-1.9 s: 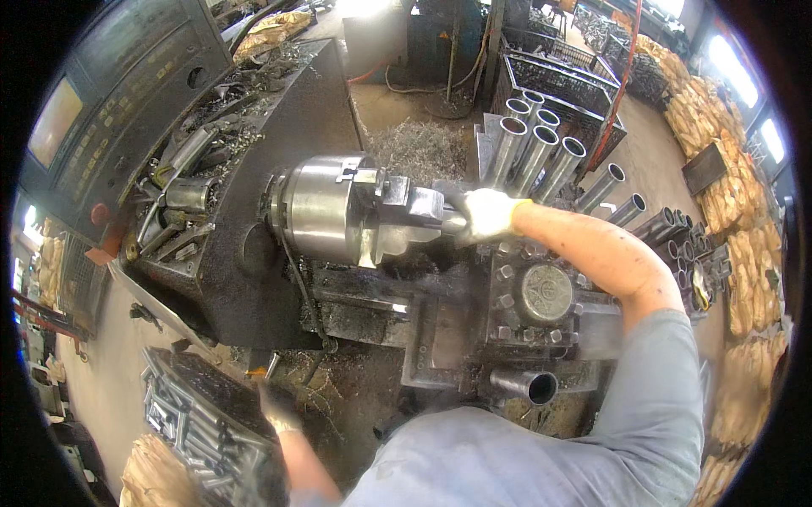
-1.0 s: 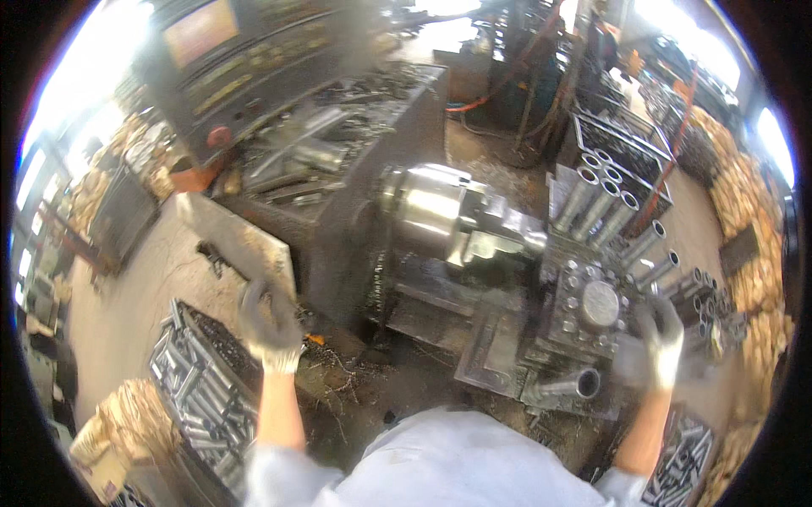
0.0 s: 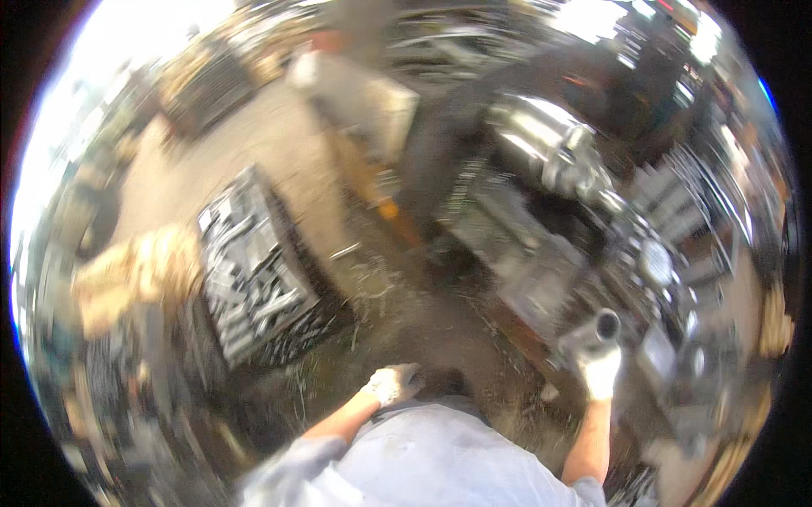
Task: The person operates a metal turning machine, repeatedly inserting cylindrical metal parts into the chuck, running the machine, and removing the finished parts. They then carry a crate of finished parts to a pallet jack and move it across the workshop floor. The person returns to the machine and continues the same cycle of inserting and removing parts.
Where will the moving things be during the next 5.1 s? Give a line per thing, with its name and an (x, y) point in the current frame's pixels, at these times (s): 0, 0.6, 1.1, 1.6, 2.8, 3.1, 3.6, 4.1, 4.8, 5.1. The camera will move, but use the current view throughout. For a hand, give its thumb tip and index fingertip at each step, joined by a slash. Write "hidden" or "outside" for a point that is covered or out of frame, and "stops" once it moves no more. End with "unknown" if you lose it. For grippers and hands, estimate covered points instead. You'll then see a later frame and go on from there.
flared steel tube: (591, 335) (241, 456) (188, 490) stops
long metal rod tool: hidden hidden (132, 425) (132, 425) (161, 483) (173, 487) (172, 490) (171, 488) (147, 429) hidden
left hand: (423, 382)/(419, 369) (289, 478)/(289, 476) outside outside outside outside outside outside outside outside
right hand: (575, 339)/(580, 341) (266, 459)/(257, 446) (209, 491)/(201, 483) (153, 440)/(150, 439) (164, 477)/(163, 474) (188, 496)/(187, 494) (188, 497)/(187, 494) (190, 497)/(189, 494) (147, 415)/(148, 412) (154, 408)/(156, 406)

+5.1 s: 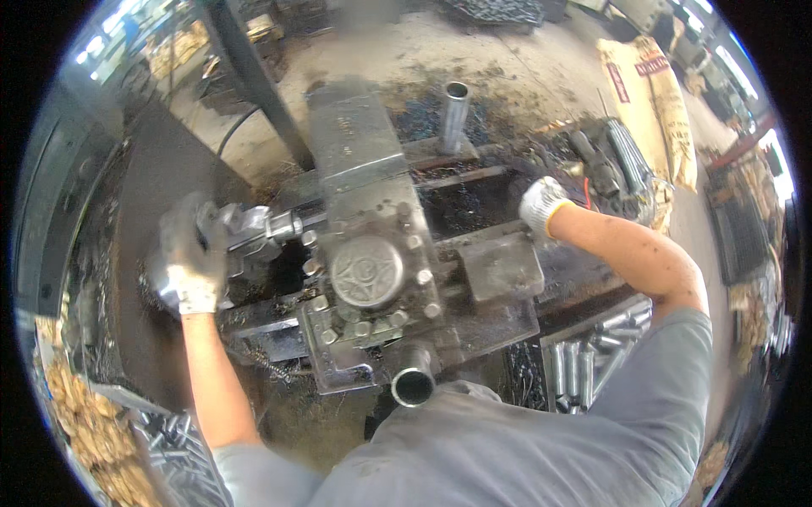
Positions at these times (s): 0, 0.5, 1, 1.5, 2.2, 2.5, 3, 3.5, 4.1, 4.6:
flared steel tube: (414, 376) (414, 376) (414, 376) (414, 376) (414, 376) (414, 376) (398, 363) (263, 390) (173, 264) (316, 204)
flared steel tube: (283, 226) (287, 225) (313, 178) (312, 384) (620, 374) (623, 370) hidden hidden hidden hidden
left hand: (222, 227)/(204, 196) (192, 247)/(173, 226) (194, 239)/(168, 220) (304, 368)/(320, 352) (284, 346)/(295, 339) (279, 336)/(295, 331) (290, 382)/(325, 382) (231, 359)/(268, 358) (150, 384)/(150, 336) (230, 451)/(241, 441)
right hand: (540, 215)/(538, 212) (315, 238)/(315, 219) (372, 170)/(372, 152) (324, 415)/(334, 397) (608, 387)/(607, 397) (676, 355)/(676, 363) (380, 384)/(400, 335) (348, 361)/(357, 345) (285, 333)/(261, 253) (363, 197)/(367, 172)

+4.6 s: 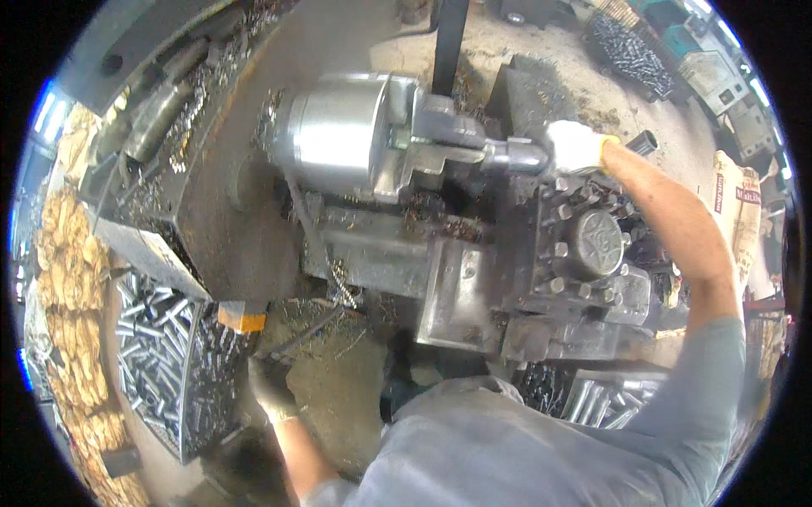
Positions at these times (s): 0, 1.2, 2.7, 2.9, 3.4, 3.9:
left hand: (248, 358)/(264, 351) (198, 331)/(175, 321) (548, 438)/(555, 430) (585, 441)/(595, 439) (620, 417)/(642, 400) (624, 422)/(644, 392)
right hand: (547, 175)/(555, 157) (642, 209)/(644, 179) outside outside (543, 458)/(540, 459) (541, 437)/(541, 436)

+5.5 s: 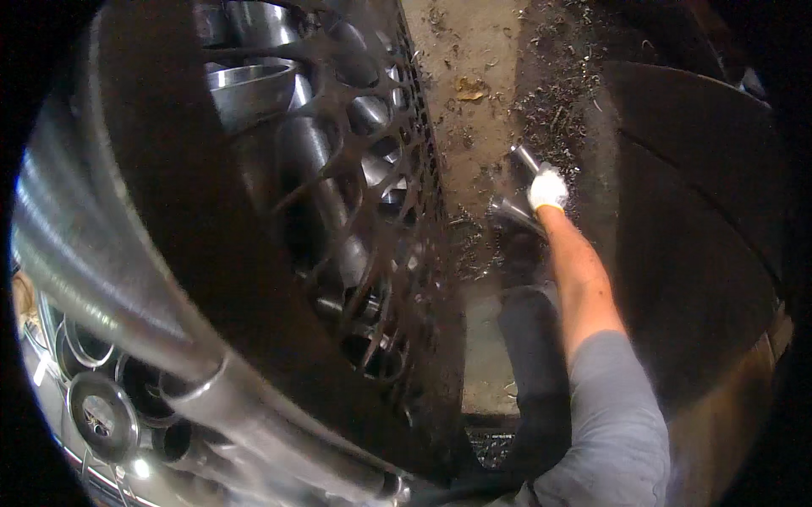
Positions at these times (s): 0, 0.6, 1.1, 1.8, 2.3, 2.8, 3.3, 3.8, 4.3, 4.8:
flared steel tube: (529, 162) (549, 213) hidden (231, 433) (193, 477) outside stops
flared steel tube: (518, 214) (522, 230) hidden (292, 406) (287, 453) (267, 479) stops
dark crate of steel tubes: (216, 266) (216, 266) (216, 266) (193, 293) (219, 253) (227, 271) (243, 312) (278, 273) (177, 280) (145, 244)
left hand: (204, 457)/(141, 422) (224, 445)/(136, 410) (217, 429)/(128, 375) (235, 447)/(209, 441) (235, 407)/(217, 393) (245, 412)/(215, 411) (239, 417)/(222, 410) (236, 420)/(226, 400) (202, 419)/(190, 406) (178, 383)/(166, 377)
right hand: (531, 186)/(542, 173) (546, 223)/(547, 218) unknown

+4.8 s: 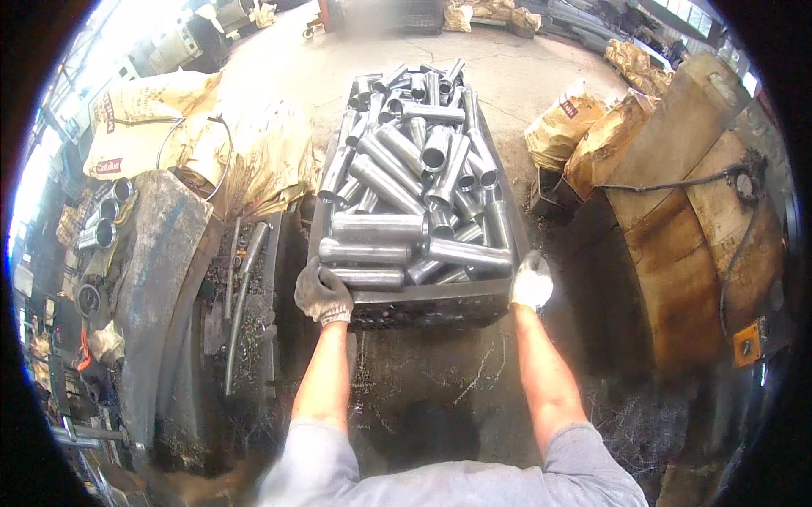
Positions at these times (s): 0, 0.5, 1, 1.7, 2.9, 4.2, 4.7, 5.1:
dark crate of steel tubes: (412, 184) (423, 166) (425, 140) (429, 73) (436, 50) (437, 26) (440, 33) (443, 39)
left hand: (322, 270)/(317, 259) (334, 196)/(326, 189) (347, 135)/(333, 138) (352, 86)/(341, 96) (394, 76)/(385, 80) (361, 25)/(360, 28) (420, 25)/(432, 26) (439, 31)/(446, 35)
right hand: (536, 248)/(533, 256) (508, 210)/(508, 218) (500, 153)/(501, 163) (484, 96)/(483, 107) (494, 79)/(497, 85) (412, 24)/(418, 33) stops

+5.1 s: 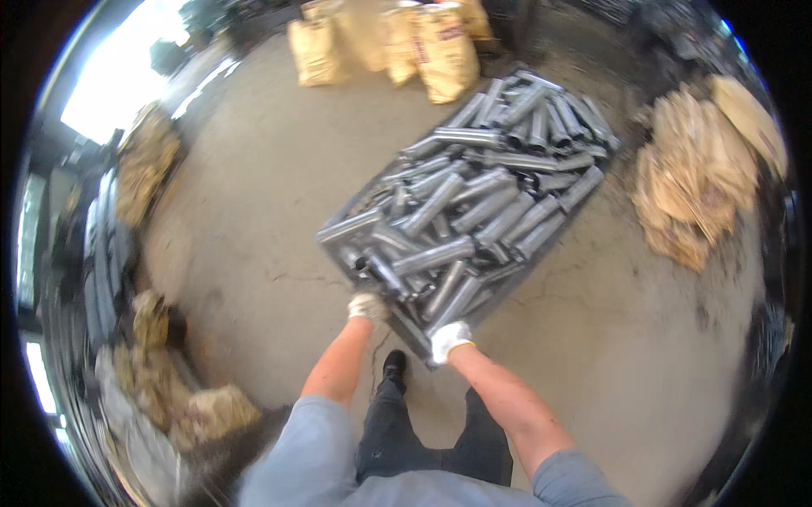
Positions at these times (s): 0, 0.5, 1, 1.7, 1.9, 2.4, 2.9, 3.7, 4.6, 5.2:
dark crate of steel tubes: (472, 203) (479, 204) (476, 212) (460, 211) (460, 218) (459, 240) (471, 256) (553, 223) (543, 200) (538, 199)
left hand: (396, 300)/(386, 286) (405, 297)/(389, 292) (414, 309)/(389, 300) (416, 321)/(396, 315) (422, 321)/(399, 313) (451, 337)/(419, 332) (481, 346)/(442, 341) (588, 337)/(548, 333) (581, 345)/(546, 328) (584, 355)/(549, 339)
right hand: (434, 356)/(441, 346) (439, 337)/(439, 331) (452, 351)/(451, 342) (465, 358)/(462, 350) (469, 355)/(466, 347) (506, 364)/(495, 350) (530, 354)/(520, 344) (624, 323)/(613, 312) (618, 332)/(613, 317) (618, 328)/(612, 322)

